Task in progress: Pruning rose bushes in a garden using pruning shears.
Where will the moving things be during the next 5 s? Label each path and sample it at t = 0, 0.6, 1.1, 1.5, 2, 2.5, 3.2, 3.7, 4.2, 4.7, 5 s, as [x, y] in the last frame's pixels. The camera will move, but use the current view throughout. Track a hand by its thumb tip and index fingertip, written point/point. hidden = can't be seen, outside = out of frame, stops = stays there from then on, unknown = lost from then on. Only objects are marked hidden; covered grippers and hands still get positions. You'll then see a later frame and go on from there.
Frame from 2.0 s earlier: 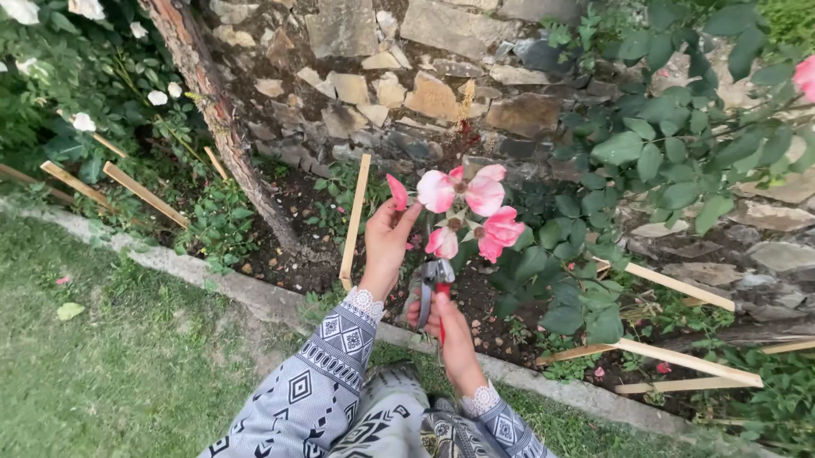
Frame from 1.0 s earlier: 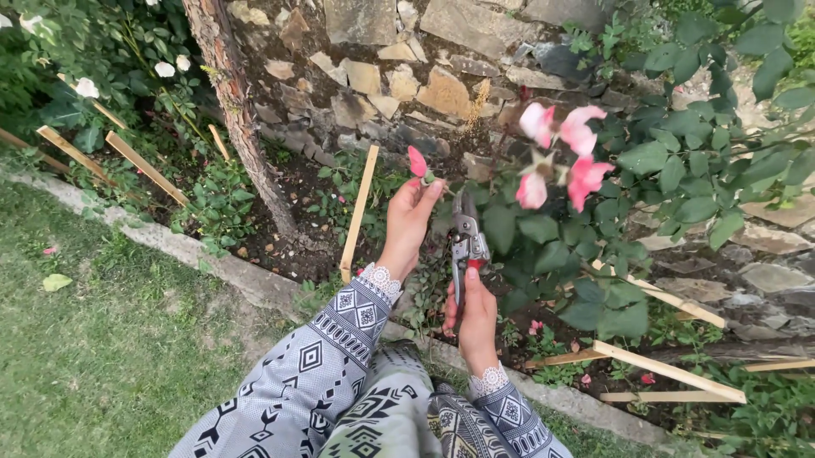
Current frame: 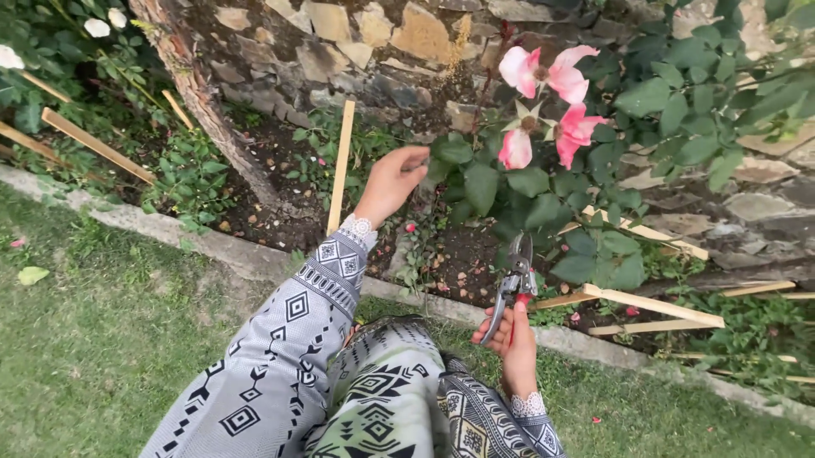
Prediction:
red-handled pruning shears: [517, 285] [519, 293] [512, 283] [547, 253] [561, 278] [580, 282] [570, 263] [572, 255] [618, 165] [516, 207] [462, 164]
cluster of wilted pink roses: [548, 108] [548, 108] [548, 108] [632, 167] [641, 200] [644, 207] [629, 216] [607, 196] [564, 153] [510, 107] [483, 80]
dried brown rose head: hidden hidden hidden [535, 184] [552, 209] [559, 217] [557, 218] [552, 203] hidden hidden hidden
left hand: [425, 172]/[424, 152] [476, 148]/[476, 122] [490, 159]/[481, 138] [523, 190]/[512, 162] [538, 218]/[527, 217] [544, 225]/[546, 217] [544, 229]/[537, 229] [539, 216]/[528, 215] [500, 153]/[483, 154] [460, 118]/[434, 101] [438, 106]/[409, 90]
right hand: [525, 307]/[488, 313] [525, 316]/[491, 321] [511, 310]/[501, 304] [531, 276]/[564, 273] [548, 307]/[590, 316] [565, 309]/[610, 318] [557, 287]/[594, 299] [566, 280]/[597, 281] [616, 201]/[585, 212] [506, 234]/[496, 225] [459, 188]/[462, 186]

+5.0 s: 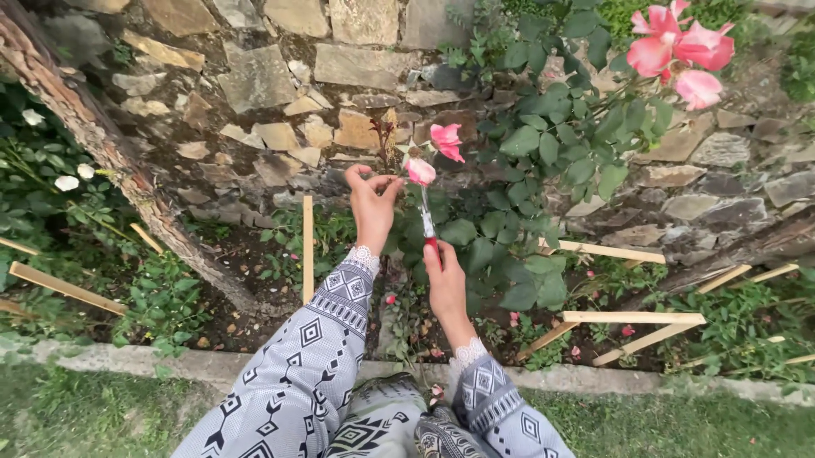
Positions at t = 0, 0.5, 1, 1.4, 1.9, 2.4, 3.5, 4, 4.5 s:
red-handled pruning shears: [428, 226] [408, 213] [422, 199] [481, 210] [494, 216] [448, 181] [468, 191] [477, 197] [481, 199]
cluster of wilted pink roses: [432, 154] [414, 155] [434, 139] [509, 159] [528, 175] [458, 130] [481, 152] [469, 177] [486, 177]
left hand: [398, 180]/[371, 171] [381, 180]/[359, 165] [397, 168]/[375, 154] [453, 176]/[434, 156] [468, 179]/[447, 160] [415, 161]/[391, 156] [434, 165]/[412, 155] [449, 177]/[431, 164] [451, 179]/[433, 167]
right hand: [429, 248]/[432, 245] [410, 234]/[427, 222] [422, 219]/[445, 209] [482, 233]/[500, 225] [495, 240]/[506, 243] [460, 200]/[476, 209] [480, 207]/[477, 237] [496, 212]/[473, 232] [489, 210]/[479, 239]

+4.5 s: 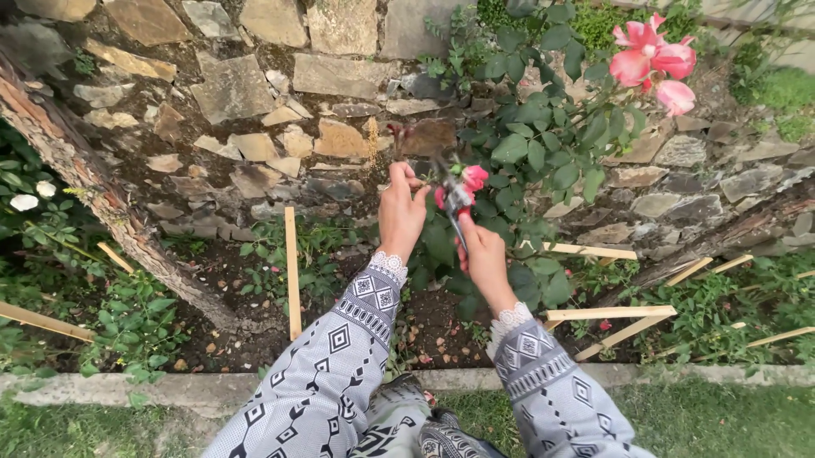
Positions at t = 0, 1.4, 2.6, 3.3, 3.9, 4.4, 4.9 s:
red-handled pruning shears: [457, 206] [737, 320] [615, 333] [416, 405] [399, 445] [383, 392] [423, 381]
cluster of wilted pink roses: [461, 184] [419, 393] stops
left hand: [427, 187]/[409, 176] [377, 286]/[374, 273] [398, 278]/[400, 270] [415, 382]/[419, 389] outside outside/[365, 455] outside
right hand: [465, 217]/[457, 246] [755, 364]/[660, 305] [616, 354]/[594, 351] [420, 397]/[405, 409] [387, 431]/[394, 451] [382, 407]/[398, 389] [418, 390]/[431, 384]

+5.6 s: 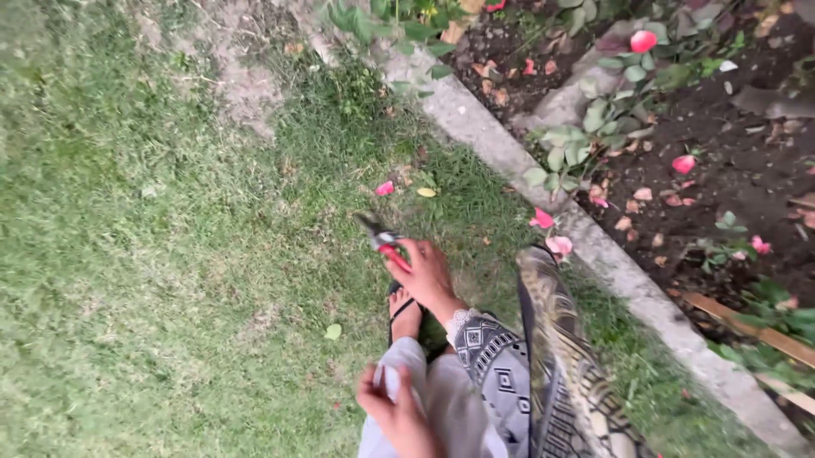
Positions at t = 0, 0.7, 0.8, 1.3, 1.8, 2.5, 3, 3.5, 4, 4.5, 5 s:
red-handled pruning shears: [386, 242] [402, 348] [413, 352] [421, 339] [404, 365] [321, 386] [330, 438] outside outside outside outside
cluster of wilted pink roses: [558, 246] [558, 246] [562, 236] [575, 227] [566, 207] [555, 180] [611, 203] stops
pink rose petal: [385, 188] [385, 188] [385, 188] [385, 188] [385, 188] [540, 200] hidden hidden hidden hidden hidden
left hand: [396, 371]/[371, 368] [431, 377]/[423, 334] [433, 371]/[432, 340] [454, 371]/[445, 330] [434, 383]/[423, 349] [341, 391]/[332, 371] outside/[330, 408] outside outside outside outside
right hand: [388, 268]/[400, 244] [522, 237]/[560, 255] [526, 240]/[556, 253] [576, 234]/[589, 229] [455, 219]/[453, 193] [519, 204]/[533, 190] outside/[413, 372] unknown

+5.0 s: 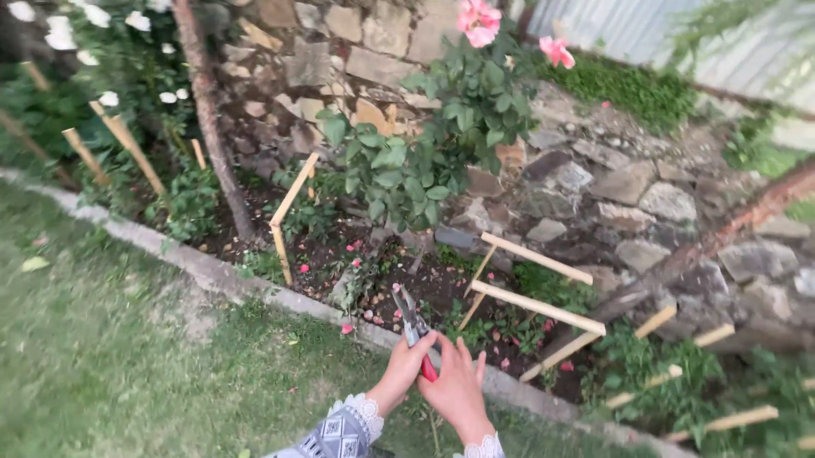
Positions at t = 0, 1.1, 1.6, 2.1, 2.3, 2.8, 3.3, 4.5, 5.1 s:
red-handled pruning shears: [415, 331] [515, 324] [495, 336] [498, 324] [508, 305] [533, 282] [552, 201] [592, 190] [565, 180]
small green rose stem tip: hidden hidden hidden hidden hidden hidden hidden [585, 113] [539, 148]
left hand: [432, 333]/[430, 340] [392, 345]/[393, 339] [401, 344]/[408, 340] [389, 343]/[396, 339] [397, 329]/[403, 324] [428, 294]/[436, 293] [460, 258]/[466, 259] [588, 116]/[587, 109] [542, 151]/[536, 146]
right hand: [417, 371]/[443, 332] [507, 345]/[505, 352] [496, 357]/[490, 354] [491, 347]/[499, 347] [500, 326]/[500, 325] [522, 303]/[525, 300] [551, 211]/[546, 218] [598, 197]/[589, 204] [580, 183]/[557, 199]

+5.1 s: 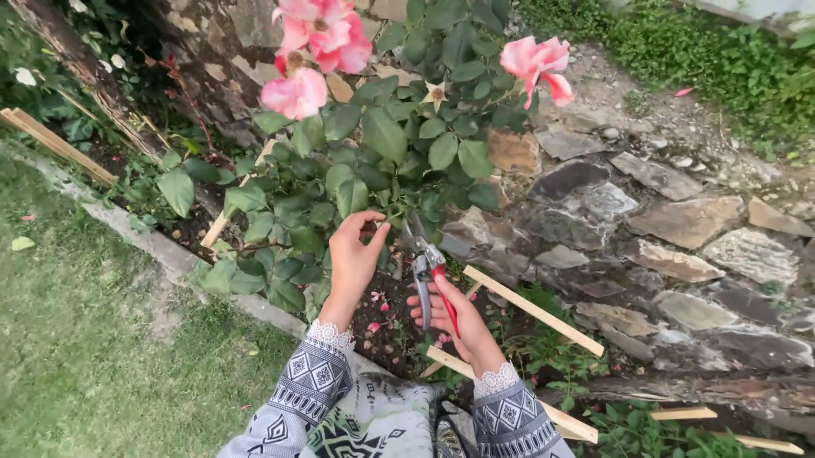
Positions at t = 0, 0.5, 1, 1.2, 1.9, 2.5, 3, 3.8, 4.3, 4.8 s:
red-handled pruning shears: [428, 265] [422, 247] [425, 246] [429, 246] [531, 299] [399, 291] [419, 295] [493, 313] [464, 266] [421, 194]
left hand: [387, 225]/[380, 216] [384, 227]/[378, 219] [390, 227]/[384, 218] [393, 228]/[388, 219] [494, 241]/[472, 204] [220, 304]/[224, 292] [256, 304]/[259, 294] [479, 155]/[500, 110] [430, 151]/[431, 142] [394, 178]/[390, 168]
right hand: [443, 278]/[418, 289] [433, 258]/[420, 276] [435, 259]/[426, 277] [438, 259]/[427, 275] [531, 318]/[508, 307] [410, 309]/[397, 306] [428, 315]/[415, 317] [503, 335]/[480, 335] [479, 284]/[450, 286] [436, 209]/[421, 225]

